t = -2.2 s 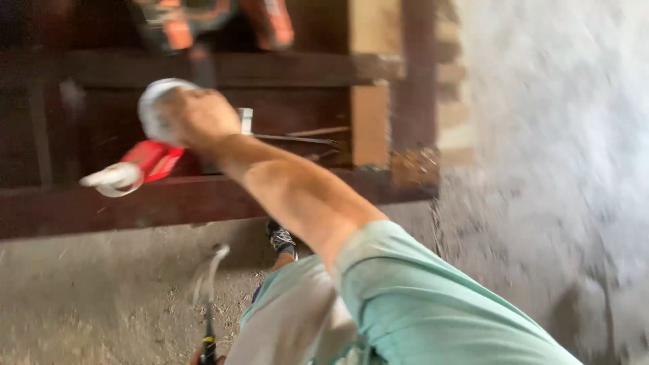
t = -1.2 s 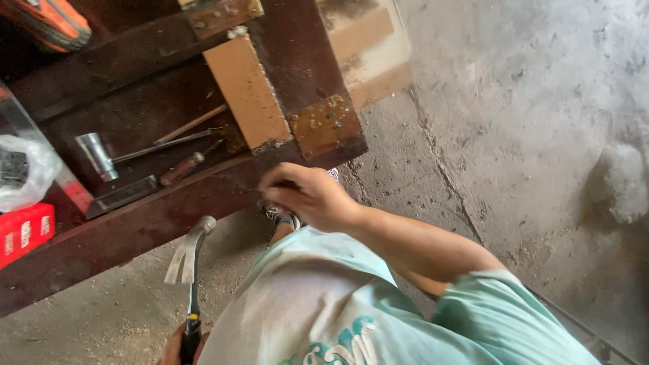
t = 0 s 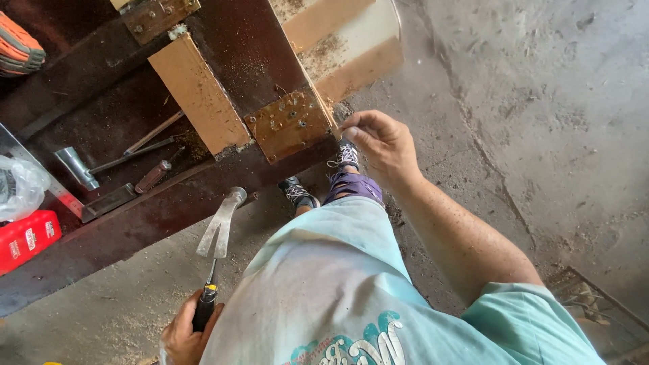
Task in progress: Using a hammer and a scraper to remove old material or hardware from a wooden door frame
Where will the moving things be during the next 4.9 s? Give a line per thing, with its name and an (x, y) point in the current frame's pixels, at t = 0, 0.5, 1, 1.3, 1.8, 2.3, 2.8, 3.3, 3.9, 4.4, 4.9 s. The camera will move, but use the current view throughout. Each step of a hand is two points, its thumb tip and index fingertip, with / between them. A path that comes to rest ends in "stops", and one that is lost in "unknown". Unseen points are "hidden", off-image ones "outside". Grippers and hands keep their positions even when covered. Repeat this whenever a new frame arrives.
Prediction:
claw hammer with black and yellow handle: (214, 269) (271, 207) (281, 197) (277, 202) (276, 206) (277, 206) (274, 203) (270, 199) (287, 208) (286, 205) (264, 202)
left hand: (220, 307)/(201, 292) (259, 254)/(246, 233) (268, 246)/(255, 220) (265, 250)/(250, 224) (263, 253)/(250, 228) (263, 251)/(249, 226) (258, 251)/(248, 227) (255, 259)/(246, 231) (266, 267)/(253, 231) (264, 264)/(252, 229) (249, 265)/(233, 230)
right hand: (346, 135)/(345, 127) (370, 125)/(367, 123) (372, 127)/(372, 124) (346, 136)/(345, 132) (340, 131)/(338, 132) (339, 131)/(337, 134) (335, 137)/(334, 136) (333, 138)/(331, 137) (335, 137)/(333, 135) (335, 141)/(336, 135) (353, 125)/(344, 114)

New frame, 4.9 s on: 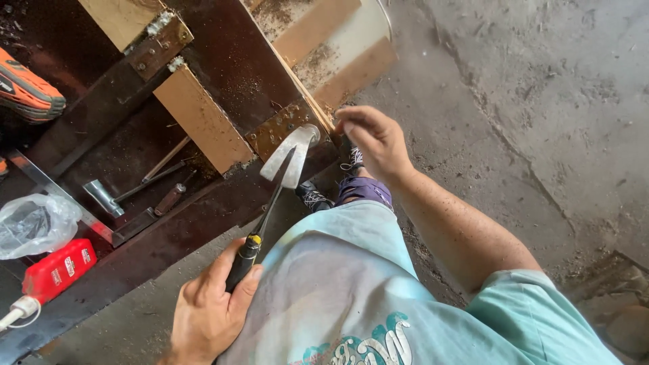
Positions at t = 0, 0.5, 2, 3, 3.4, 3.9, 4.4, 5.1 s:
claw hammer with black and yellow handle: (267, 211) (254, 218) (285, 203) (277, 204) (280, 207) (257, 208) (242, 224) (254, 223)
left hand: (257, 274)/(240, 241) (246, 285)/(232, 252) (268, 268)/(259, 236) (260, 272)/(246, 237) (262, 274)/(249, 240) (251, 270)/(236, 236) (238, 284)/(225, 254) (237, 284)/(230, 257)
right hand: (347, 126)/(336, 117) (327, 171)/(329, 121) (321, 165)/(324, 121) (319, 167)/(325, 121) (320, 169)/(326, 123) (319, 169)/(325, 122) (325, 154)/(324, 132) (312, 150)/(309, 144)

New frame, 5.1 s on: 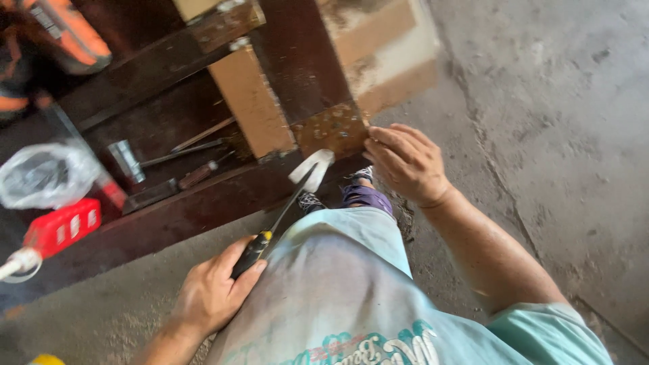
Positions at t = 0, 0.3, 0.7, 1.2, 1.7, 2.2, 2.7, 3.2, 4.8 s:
claw hammer with black and yellow handle: (284, 211) (280, 213) (276, 215) (297, 227) (319, 225) (325, 242) (333, 238) (318, 200) (341, 95)
left hand: (261, 268)/(255, 241) (257, 266)/(250, 239) (253, 267)/(252, 241) (281, 258)/(277, 280) (303, 265)/(315, 261) (283, 301)/(308, 243) (244, 339)/(294, 261) (214, 322)/(225, 251) unknown
right hand: (365, 150)/(365, 143) (366, 146)/(362, 143) (368, 163)/(366, 143) (361, 206)/(379, 171) (364, 192)/(379, 153) (380, 205)/(392, 200) (402, 192)/(397, 160) (398, 171)/(393, 150) (396, 147)/(398, 146)

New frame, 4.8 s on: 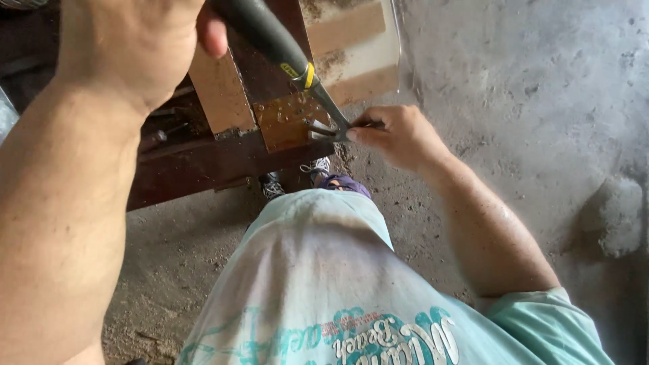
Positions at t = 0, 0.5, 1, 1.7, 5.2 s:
claw hammer with black and yellow handle: (304, 77) (304, 77) (281, 230) (259, 223) (334, 216)
right hand: (352, 135)/(354, 135) (357, 137)/(355, 133) (371, 161)/(380, 149) (272, 72)/(263, 43) unknown

